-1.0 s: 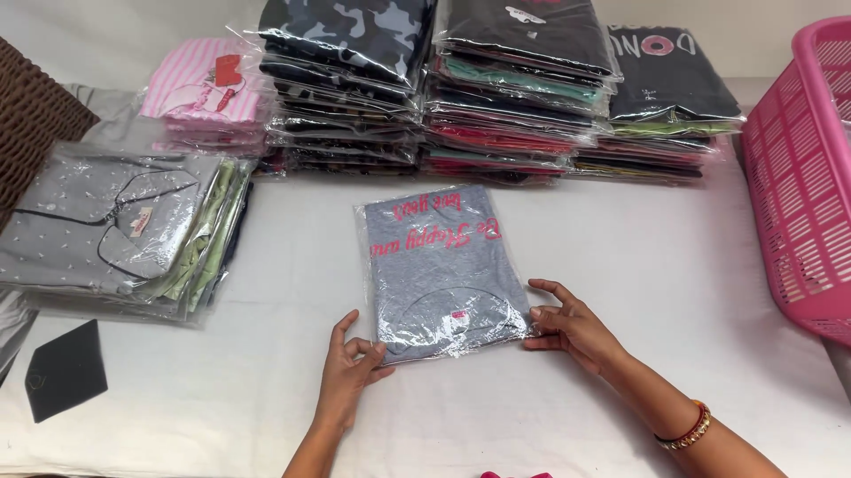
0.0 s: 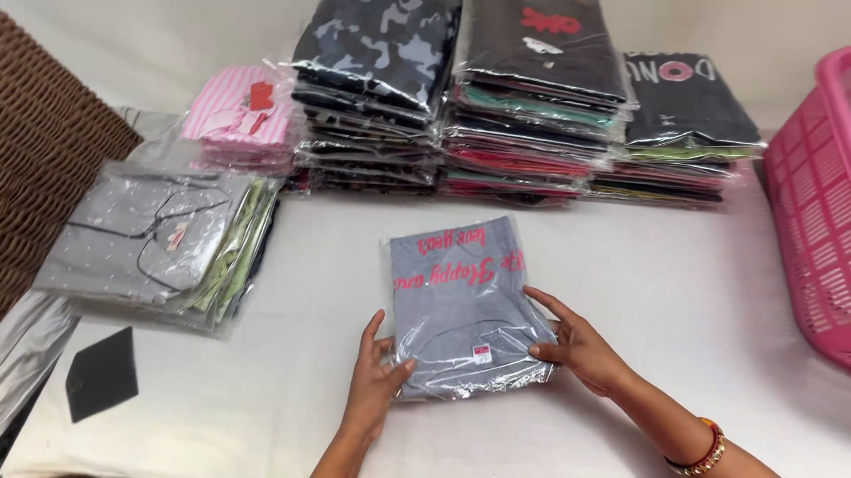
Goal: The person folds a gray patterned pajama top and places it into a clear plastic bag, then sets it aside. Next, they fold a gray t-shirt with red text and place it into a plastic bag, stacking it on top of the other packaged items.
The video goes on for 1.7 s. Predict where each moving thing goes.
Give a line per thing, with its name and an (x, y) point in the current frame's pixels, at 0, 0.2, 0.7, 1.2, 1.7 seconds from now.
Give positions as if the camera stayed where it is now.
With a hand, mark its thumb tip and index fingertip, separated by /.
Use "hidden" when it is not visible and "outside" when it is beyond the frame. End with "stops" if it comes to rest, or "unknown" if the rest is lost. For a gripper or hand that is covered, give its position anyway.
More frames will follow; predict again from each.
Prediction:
bagged gray t-shirt with red text: (464, 308) (497, 323) outside (541, 48) (547, 29)
left hand: (415, 362)/(379, 309) (423, 342)/(386, 269) outside (479, 77)/(464, 18) (535, 86)/(545, 53)
right hand: (531, 348)/(530, 289) (565, 341)/(557, 265) outside (602, 87)/(616, 41) (561, 113)/(574, 60)

